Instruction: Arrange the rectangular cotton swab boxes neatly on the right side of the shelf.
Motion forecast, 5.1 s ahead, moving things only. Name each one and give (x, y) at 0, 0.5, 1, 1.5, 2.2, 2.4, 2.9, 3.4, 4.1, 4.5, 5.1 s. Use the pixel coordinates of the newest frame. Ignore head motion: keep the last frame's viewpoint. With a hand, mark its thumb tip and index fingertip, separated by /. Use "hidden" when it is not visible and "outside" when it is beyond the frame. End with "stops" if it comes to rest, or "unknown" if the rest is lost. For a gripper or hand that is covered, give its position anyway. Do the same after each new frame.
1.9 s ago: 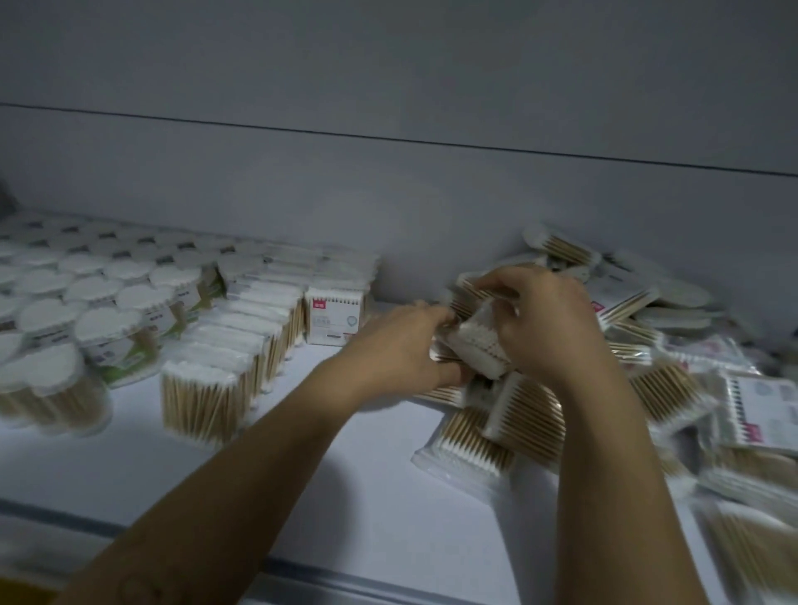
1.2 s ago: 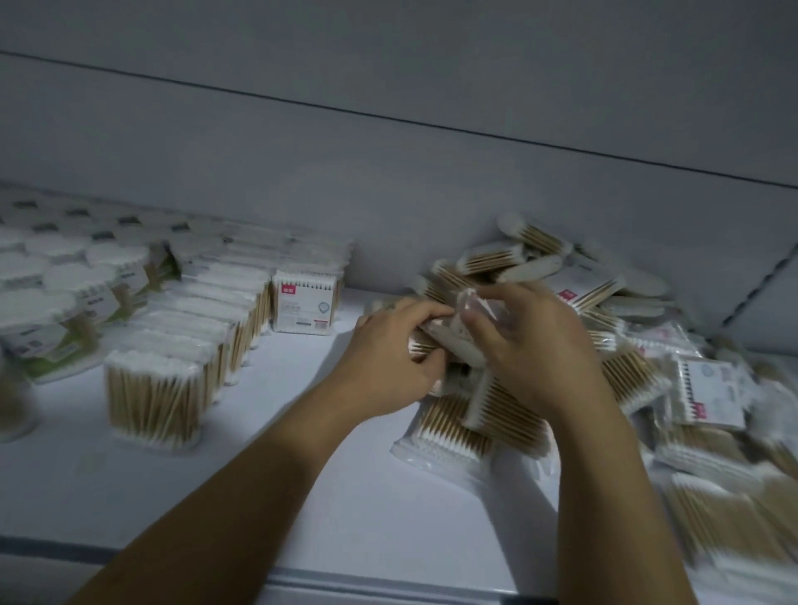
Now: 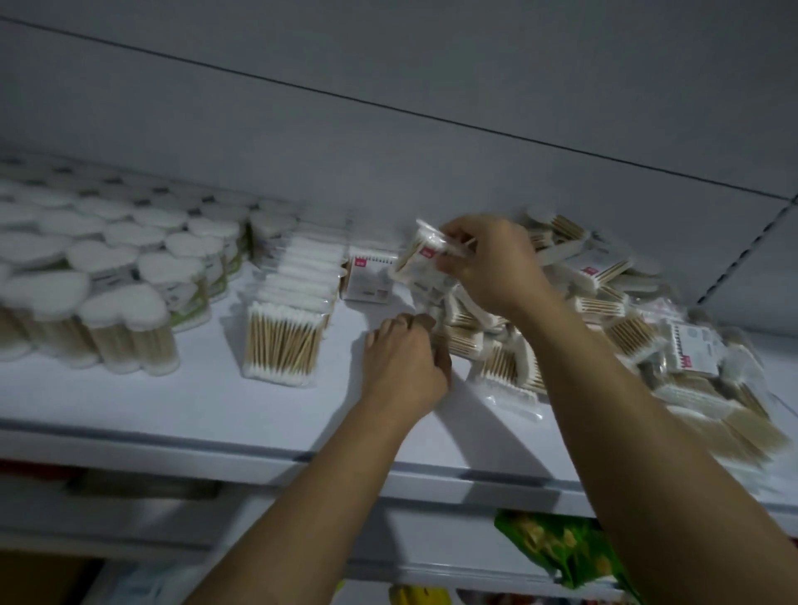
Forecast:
cotton swab pack: (426, 259) (372, 280) (382, 279) (382, 279) (382, 279) hidden hidden hidden hidden hidden hidden
cotton swab pack: hidden (509, 301) (509, 301) (491, 301) (414, 314) (385, 290) (372, 291) (372, 291) (372, 291) (372, 291) hidden
cotton swab pack: hidden hidden hidden hidden hidden hidden (480, 315) (476, 304) (468, 319) (444, 303) (377, 303)
left hand: (441, 340)/(430, 317) (417, 334)/(402, 313) (454, 345)/(440, 306) (448, 339)/(438, 311) (394, 321)/(374, 288) (385, 326)/(366, 296) (421, 340)/(412, 304) (462, 345)/(447, 303) (421, 307)/(418, 296) (397, 332)/(394, 338) (405, 352)/(391, 315)
right hand: (435, 257)/(440, 233) (370, 269)/(377, 253) (501, 269)/(495, 257) (473, 316)/(497, 294) (418, 299)/(418, 281) (392, 266)/(401, 261) (445, 279)/(438, 261) (466, 330)/(464, 290) (455, 298)/(454, 279) (437, 292)/(440, 278) (377, 289)/(374, 264)

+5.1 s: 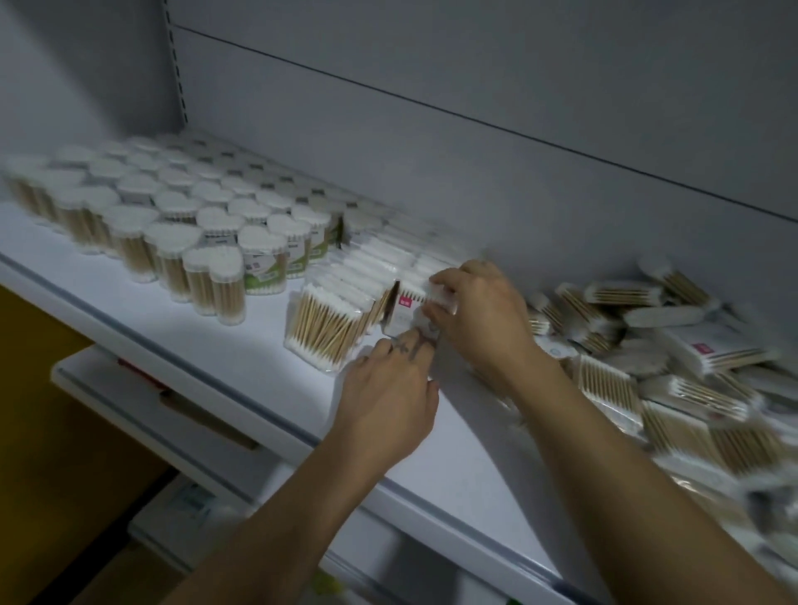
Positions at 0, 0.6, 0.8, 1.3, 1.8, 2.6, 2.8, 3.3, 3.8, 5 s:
cotton swab pack: (413, 311) (467, 315) (467, 315) (467, 315) hidden hidden hidden hidden hidden hidden
cotton swab pack: (507, 373) (517, 373) (521, 366) (496, 327) (422, 323) (406, 325) (406, 325) (406, 325) (406, 325) hidden
cotton swab pack: (537, 432) (537, 432) (537, 432) (537, 432) (537, 432) (556, 432) (555, 434) (560, 426) (508, 387) (398, 335)
left hand: (437, 371)/(435, 330) (499, 378)/(515, 352) (507, 358)/(504, 346) (477, 334)/(472, 338) (417, 364)/(407, 382) (550, 458)/(567, 404) (565, 465)/(578, 407) (550, 435)/(560, 414) (474, 316)/(493, 328) (514, 433)/(519, 398)
right hand: (427, 300)/(434, 275) (539, 362)/(529, 341) (552, 344)/(548, 315) (520, 339)/(528, 318) (411, 304)/(427, 290) (581, 441)/(597, 416) (568, 452)/(578, 420) (580, 455)/(585, 418) (536, 382)/(539, 363) (576, 456)/(606, 453)

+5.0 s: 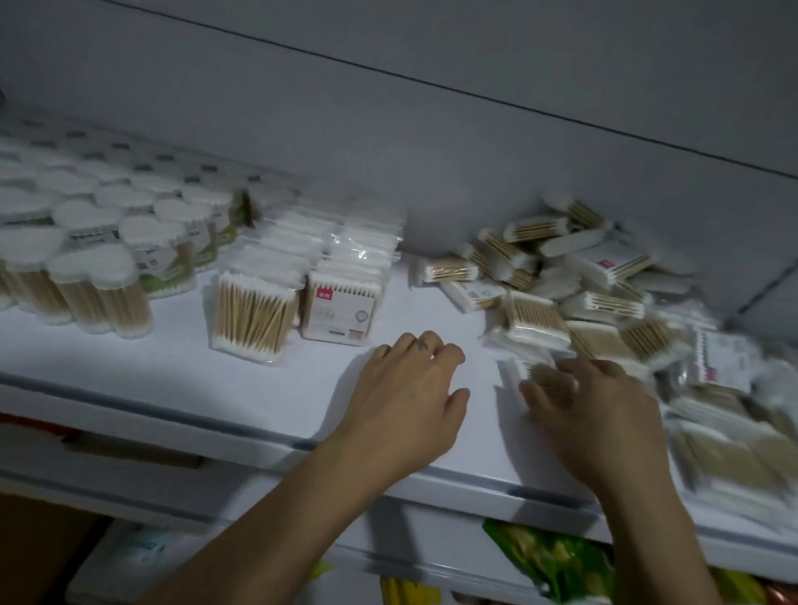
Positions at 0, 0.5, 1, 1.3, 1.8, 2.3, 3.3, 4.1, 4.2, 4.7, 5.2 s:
cotton swab pack: (549, 382) (511, 371) (414, 327) (338, 315) (355, 289) (326, 326) stops
cotton swab pack: (448, 271) (448, 271) (448, 271) (450, 269) (455, 267) (460, 265) (467, 213) (424, 231) (421, 233) (424, 229) (424, 227)
cotton swab pack: hidden hidden hidden hidden hidden hidden hidden hidden (463, 248) (470, 248) (483, 249)
left hand: (467, 374)/(465, 341) (497, 366)/(489, 309) (368, 357)/(369, 311) (317, 359)/(319, 348) (353, 304)/(351, 307) (443, 292)/(452, 262) (485, 183)/(493, 175) (425, 211)/(445, 206) (425, 212)/(442, 207) (424, 206)/(432, 201) (468, 264)/(468, 243)
right hand: (523, 379)/(544, 371) (535, 384)/(540, 361) (427, 324)/(438, 308) (347, 308)/(359, 288) (378, 287)/(393, 247) (471, 276)/(478, 255) (460, 230)/(478, 222) (451, 260)/(463, 237) (450, 266)/(460, 240) (470, 261)/(476, 242) (499, 262)/(486, 256)

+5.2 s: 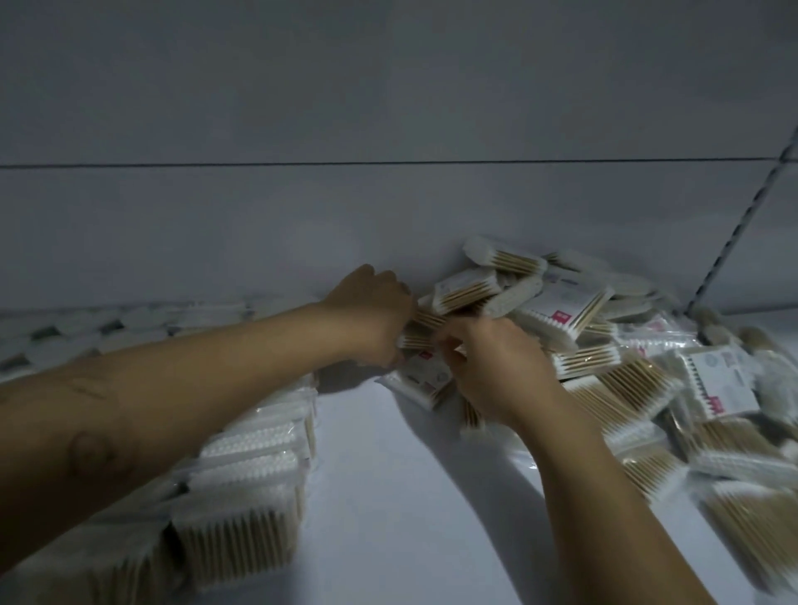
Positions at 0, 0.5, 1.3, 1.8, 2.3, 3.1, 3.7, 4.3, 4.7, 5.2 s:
cotton swab pack: (423, 331) (401, 311) (346, 335) (345, 330) (344, 324) hidden hidden hidden hidden hidden
cotton swab pack: (420, 377) (420, 377) (420, 377) (420, 377) (441, 375) (381, 350) (353, 360) (350, 346) stops
cotton swab pack: (505, 257) (505, 257) (505, 257) (505, 257) (505, 257) (505, 257) (505, 257) (505, 257) (505, 257) (488, 269)
left hand: (412, 348)/(405, 321) (420, 282)/(411, 268) (350, 305)/(352, 297) (400, 346)/(393, 325) (434, 401)/(415, 380) (398, 339)/(413, 274) (359, 355)/(361, 325) (338, 318)/(355, 308) (371, 330)/(375, 302) (497, 288)/(483, 228)
right hand: (445, 345)/(429, 339) (426, 349)/(425, 328) (384, 371)/(381, 340) (453, 356)/(433, 335) (460, 360)/(442, 346) (392, 345)/(404, 333) (400, 360)/(401, 336) (394, 355)/(399, 334) (431, 344)/(426, 320) (492, 307)/(488, 289)

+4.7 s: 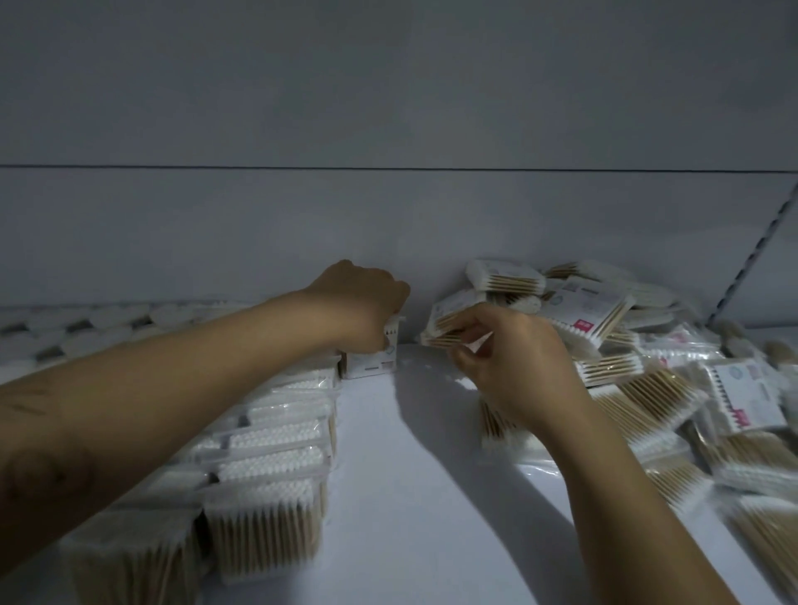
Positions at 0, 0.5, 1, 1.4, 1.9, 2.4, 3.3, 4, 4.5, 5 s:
cotton swab pack: (506, 277) (511, 274) (526, 247) (474, 287) (373, 377) (368, 364) (371, 361) hidden hidden hidden
cotton swab pack: (455, 316) (455, 316) (455, 316) (455, 316) (455, 316) (449, 317) (482, 286) (395, 392) (376, 386) (384, 403)
left hand: (392, 332)/(396, 305) (519, 294)/(505, 235) (513, 261)/(523, 235) (457, 301)/(471, 245) (375, 339)/(381, 337) (377, 339)/(374, 321) (487, 256)/(473, 275) (410, 351)/(407, 344) (382, 359)/(394, 331) (397, 352)/(401, 327)
right hand: (453, 347)/(448, 324) (515, 313)/(510, 294) (521, 289)/(534, 272) (485, 286)/(507, 269) (431, 360)/(430, 329) (459, 329)/(456, 305) (448, 308)/(463, 288) (472, 337)/(462, 277) (463, 341)/(448, 284) (552, 340)/(526, 297)

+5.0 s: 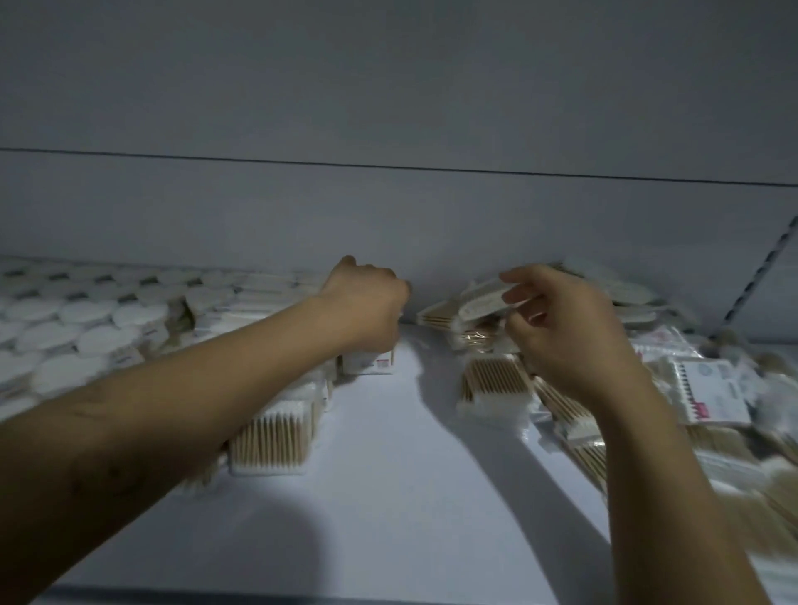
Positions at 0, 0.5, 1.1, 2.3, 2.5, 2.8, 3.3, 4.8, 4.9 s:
cotton swab pack: (496, 384) (499, 386) (431, 356) (371, 352) (371, 352) (371, 352) (371, 352) hidden hidden
cotton swab pack: hidden hidden (490, 403) (476, 408) (462, 421) (455, 412) (443, 362) (371, 353) (371, 353)
left hand: (390, 321)/(397, 301) (502, 412)/(509, 355) (422, 372)/(401, 367) (497, 432)/(470, 400) (459, 436)/(449, 405) (402, 389)/(420, 385) (408, 381)/(403, 368) (479, 313)/(471, 276) (475, 307)/(470, 281)
right hand: (513, 315)/(496, 279) (545, 394)/(511, 356) (450, 353)/(456, 334) (481, 354)/(457, 337) (456, 417)/(439, 397) (458, 449)/(424, 382) (446, 363)/(450, 342) (502, 315)/(495, 261) (503, 314)/(495, 268)

